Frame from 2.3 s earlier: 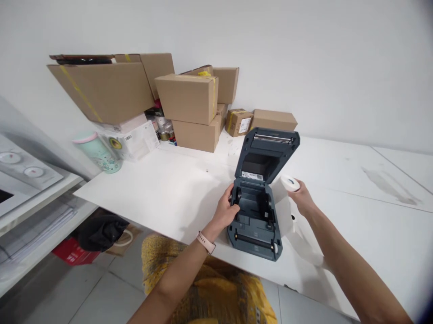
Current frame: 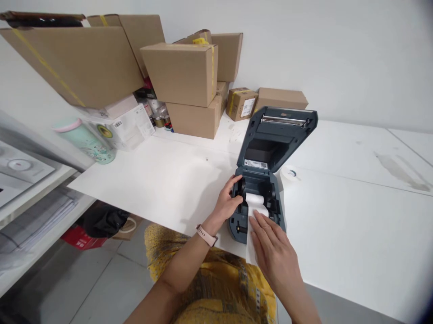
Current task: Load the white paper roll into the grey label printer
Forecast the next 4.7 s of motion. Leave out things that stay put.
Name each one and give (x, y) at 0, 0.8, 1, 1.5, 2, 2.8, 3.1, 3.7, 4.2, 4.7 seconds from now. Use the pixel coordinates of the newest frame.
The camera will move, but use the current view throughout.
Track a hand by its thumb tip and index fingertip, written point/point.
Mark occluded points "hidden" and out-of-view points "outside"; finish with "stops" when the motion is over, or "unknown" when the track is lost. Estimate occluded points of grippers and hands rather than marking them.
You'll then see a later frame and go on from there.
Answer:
grey label printer: (258, 196) (258, 195) (259, 195) (258, 196) (259, 199) (261, 205) stops
left hand: (241, 198)/(243, 175) (246, 198)/(243, 175) (246, 198)/(244, 175) (252, 218)/(236, 188) (253, 241)/(224, 201) (250, 228)/(230, 200) (250, 227)/(232, 201) (233, 242)/(231, 240) (270, 256)/(274, 275) (268, 253)/(268, 268)
right hand: (254, 234)/(250, 214) (254, 234)/(247, 218) (254, 234)/(248, 219) (302, 216)/(304, 197) unknown

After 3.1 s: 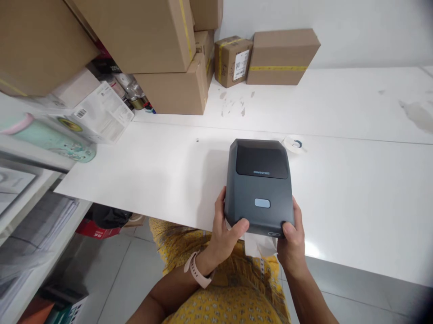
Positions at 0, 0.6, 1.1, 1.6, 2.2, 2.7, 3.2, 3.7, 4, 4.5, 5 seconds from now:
grey label printer: (259, 189) (257, 193) (258, 194) (257, 190) (263, 189) (256, 185) (255, 186) (255, 181) stops
small white paper roll: (250, 182) (250, 182) (250, 182) (250, 182) (250, 182) (250, 182) (250, 182) (250, 182) (248, 181) (252, 187) (298, 186)
left hand: (246, 218)/(226, 188) (229, 235)/(228, 229) (270, 248)/(275, 263) (268, 246)/(269, 256) (241, 246)/(243, 258) (237, 220)/(225, 190) (238, 203)/(223, 175) (237, 204)/(222, 176) (238, 182)/(225, 154) (234, 181)/(229, 149) (233, 181)/(229, 150)
right hand: (283, 221)/(286, 194) (278, 224)/(280, 200) (274, 214)/(266, 199) (275, 221)/(258, 204) (271, 231)/(306, 204) (309, 242)/(348, 200) (333, 119)/(413, 33) (276, 130)/(313, 89) (248, 173)/(248, 175) (262, 188)/(250, 173) (288, 186)/(290, 174)

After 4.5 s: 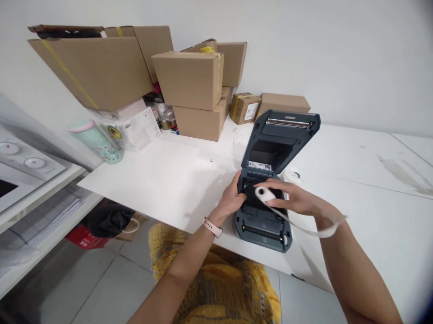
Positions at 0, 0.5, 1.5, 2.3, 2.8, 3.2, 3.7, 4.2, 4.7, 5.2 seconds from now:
large white paper roll: (293, 176) (293, 176) hidden (255, 191) (259, 190) (260, 190) (259, 193) (260, 194) (265, 196) hidden
small white paper roll: (265, 194) (298, 204) stops
left hand: (244, 196)/(241, 169) (243, 196)/(242, 170) (245, 196)/(242, 171) (243, 196)/(240, 172) (244, 195)/(239, 171) (273, 255)/(268, 224) (278, 271)/(273, 226) (260, 258)/(269, 233) (255, 261)/(268, 249) (260, 264)/(267, 266)
right hand: (270, 201)/(260, 190) (290, 208)/(291, 199) unknown

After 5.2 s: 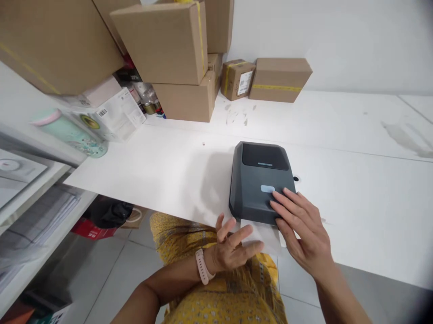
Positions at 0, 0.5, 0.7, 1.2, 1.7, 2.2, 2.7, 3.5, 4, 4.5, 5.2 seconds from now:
left hand: (256, 243)/(262, 246) (253, 247)/(249, 213) (247, 207)/(225, 178) (249, 205)/(231, 179) (249, 206)/(231, 180) (246, 214)/(226, 186) (260, 239)/(254, 261) (225, 223)/(232, 228) (234, 218)/(227, 191) (238, 175)/(234, 159) (237, 180)/(235, 158)
right hand: (279, 217)/(271, 203) (274, 216)/(271, 208) (274, 212)/(295, 193) (276, 209)/(278, 190) (274, 211)/(278, 190) (273, 211)/(295, 187) (274, 216)/(262, 202) (264, 208)/(259, 201) (311, 217)/(292, 187) unknown

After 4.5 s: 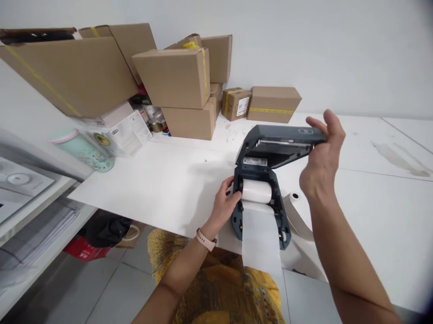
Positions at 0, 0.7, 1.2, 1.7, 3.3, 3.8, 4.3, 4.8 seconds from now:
large white paper roll: (256, 191) (256, 191) (254, 188) (304, 165) (290, 174) stops
small white paper roll: (294, 198) hidden hidden hidden (255, 196) (253, 198) stops

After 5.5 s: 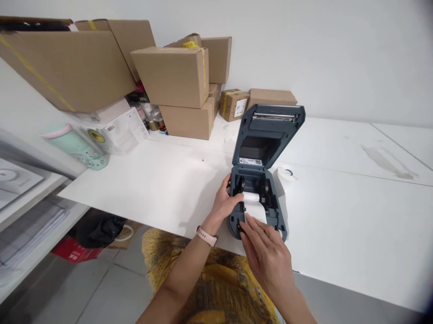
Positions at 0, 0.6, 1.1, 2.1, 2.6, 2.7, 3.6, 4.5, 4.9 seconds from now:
grey label printer: (255, 193) (255, 193) (256, 194) (257, 197) (264, 207) (261, 210) (259, 208) (259, 200) (266, 196)
left hand: (242, 194)/(233, 173) (243, 194)/(234, 172) (244, 194)/(233, 172) (227, 122)/(249, 119) (237, 217)/(253, 203) (242, 225)/(254, 209) (258, 251)/(257, 265) (225, 226)/(228, 211) (235, 219)/(232, 191)
right hand: (246, 233)/(240, 223) (249, 235)/(242, 222) (245, 240)/(242, 225) (341, 121)/(304, 111) (299, 220)/(274, 203) (287, 222)/(272, 207) (285, 222)/(272, 214) (266, 223)/(259, 219) (302, 229)/(306, 195)

